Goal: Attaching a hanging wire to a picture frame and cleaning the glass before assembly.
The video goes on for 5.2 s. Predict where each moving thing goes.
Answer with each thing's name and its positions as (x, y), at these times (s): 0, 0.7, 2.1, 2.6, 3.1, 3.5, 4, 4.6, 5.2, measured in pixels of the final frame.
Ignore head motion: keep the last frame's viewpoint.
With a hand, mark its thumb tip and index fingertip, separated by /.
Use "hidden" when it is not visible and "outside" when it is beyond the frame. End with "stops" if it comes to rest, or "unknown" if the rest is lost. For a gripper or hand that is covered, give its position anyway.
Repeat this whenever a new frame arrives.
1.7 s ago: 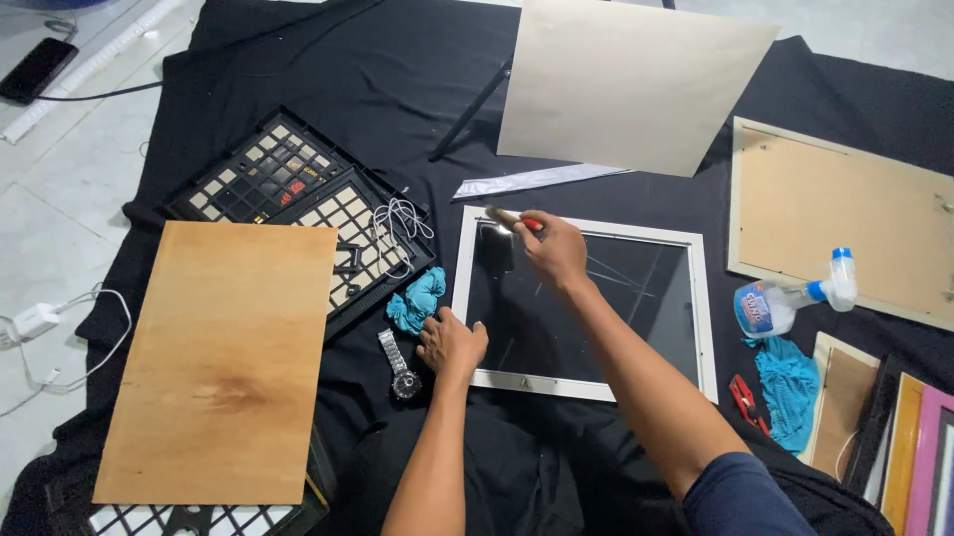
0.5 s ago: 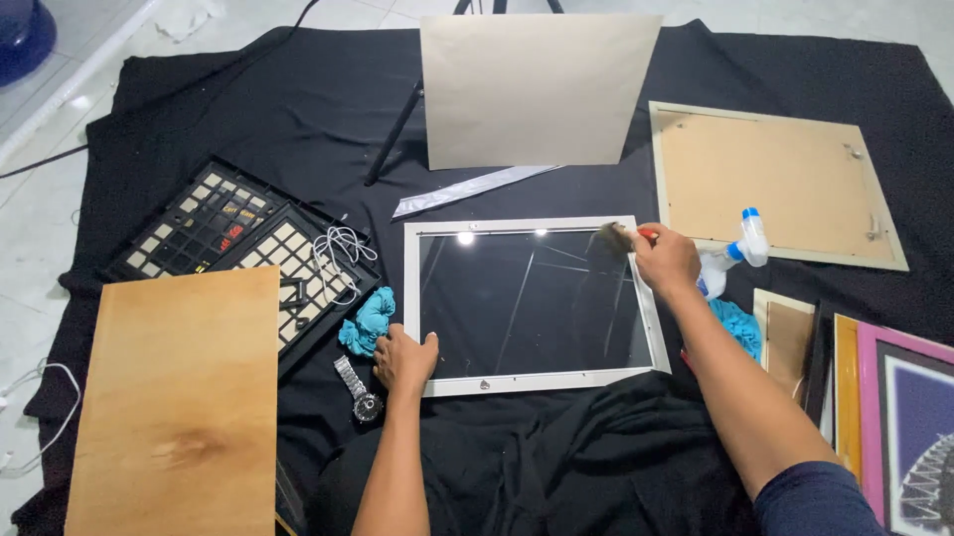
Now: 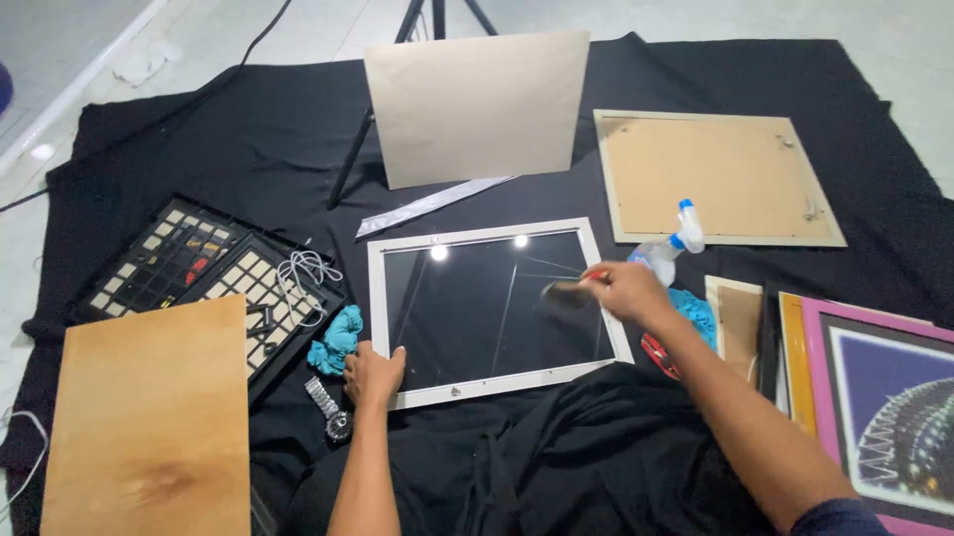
red-handled paintbrush: (581, 286) (597, 290) (591, 275) (576, 301) (578, 294) (587, 324) (581, 323) (568, 309) (560, 307)
left hand: (400, 347)/(369, 348) (397, 352)/(367, 346) outside unknown
right hand: (588, 287)/(585, 281) (600, 289)/(599, 290) (598, 269)/(600, 271) (584, 293)/(583, 292) (587, 287)/(587, 285) (593, 313)/(592, 314) (584, 318)/(582, 320) (590, 270)/(595, 276) (601, 259)/(597, 268)

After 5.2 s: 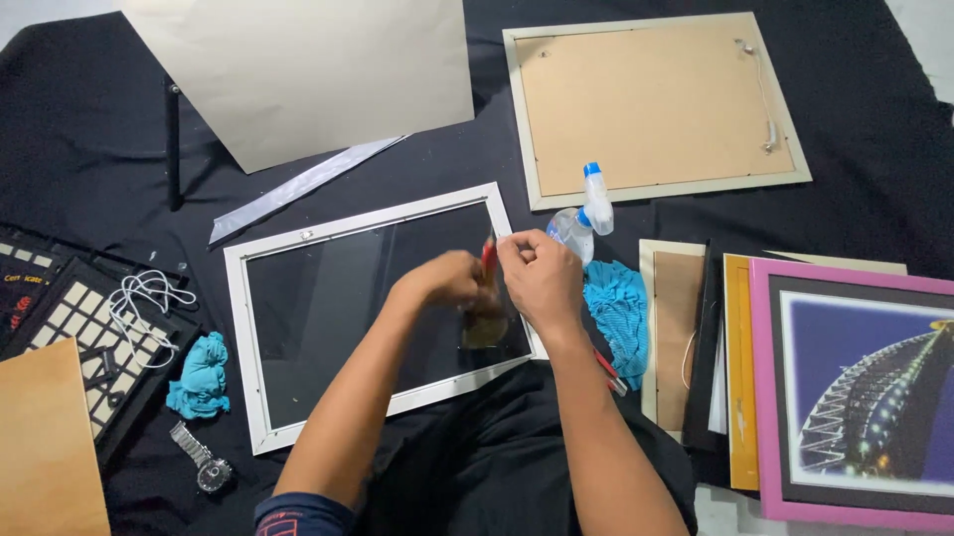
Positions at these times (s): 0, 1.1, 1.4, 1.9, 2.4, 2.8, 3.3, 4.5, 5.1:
red-handled paintbrush: (486, 290) (446, 253) (443, 282) (446, 329) (408, 253) (399, 260) (405, 339) (385, 311) (341, 261)
left hand: (481, 301)/(482, 299) (449, 263)/(445, 254) (451, 285)/(434, 281) (446, 337)/(436, 343) (399, 260)/(394, 259) (405, 263)/(392, 266) (412, 351)/(398, 343) (381, 313)/(373, 313) (342, 264)/(337, 270)
right hand: (507, 245)/(508, 253) (509, 242)/(506, 250) (506, 246)/(505, 255) (487, 269)/(488, 273) (479, 279)/(485, 275) (476, 283)/(482, 277) (472, 286)/(482, 280) (467, 290)/(479, 281) (467, 292)/(478, 281)

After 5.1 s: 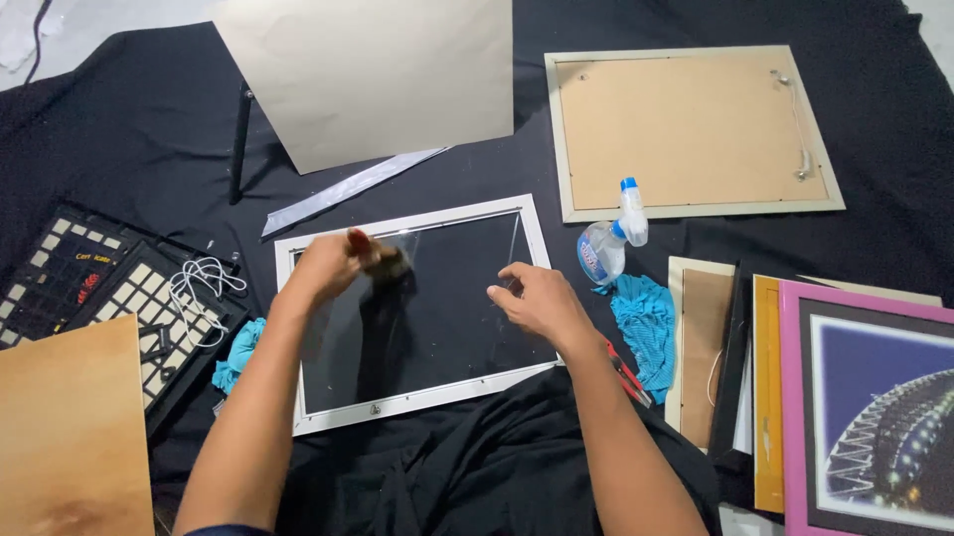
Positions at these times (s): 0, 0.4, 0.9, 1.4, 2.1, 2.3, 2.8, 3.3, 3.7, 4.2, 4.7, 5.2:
red-handled paintbrush: (374, 255) (368, 275) (375, 344) (349, 282) (305, 247) (336, 313) (294, 239) (432, 403) (458, 392) (546, 334) (497, 342) (338, 397)
left hand: (376, 257)/(369, 263) (367, 281)/(364, 279) (375, 354)/(363, 350) (357, 282)/(359, 276) (301, 251)/(307, 248) (338, 318)/(339, 319) (298, 245)/(284, 251) (439, 404)/(427, 402) (435, 403)/(423, 396) (470, 481)/(473, 438) (290, 363)/(285, 353) (312, 362)/(304, 351)
right hand: (493, 288)/(503, 279) (494, 290)/(503, 282) (494, 295)/(505, 284) (496, 293)/(505, 283) (494, 294)/(505, 282) (492, 295)/(503, 283) (491, 299)/(502, 285) (438, 423)/(423, 397) (448, 427)/(456, 408) (530, 354)/(526, 333) (477, 345)/(481, 345) (330, 403)/(335, 388)

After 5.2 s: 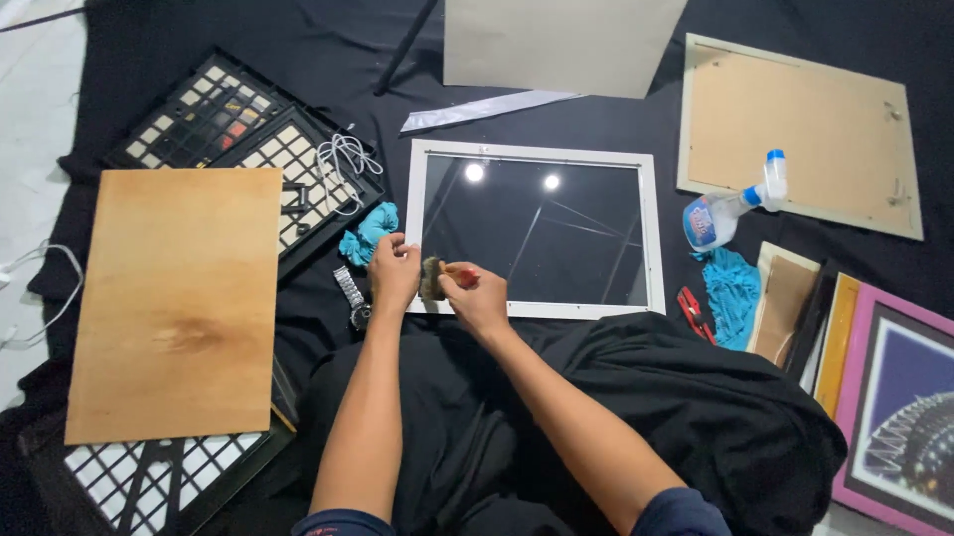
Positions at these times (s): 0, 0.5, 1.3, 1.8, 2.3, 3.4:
red-handled paintbrush: (447, 277) (653, 282) (585, 248) (504, 236) (630, 242) (623, 207)
left hand: (415, 248)/(403, 239) (432, 253)/(408, 243) (436, 254)/(412, 243) (439, 256)/(414, 245) (442, 256)/(414, 243) (448, 258)/(419, 243)
right hand: (441, 279)/(445, 269) (659, 270)/(664, 281) (584, 245)/(592, 251) (504, 232)/(505, 234) (653, 233)/(644, 256) (631, 205)/(630, 206)

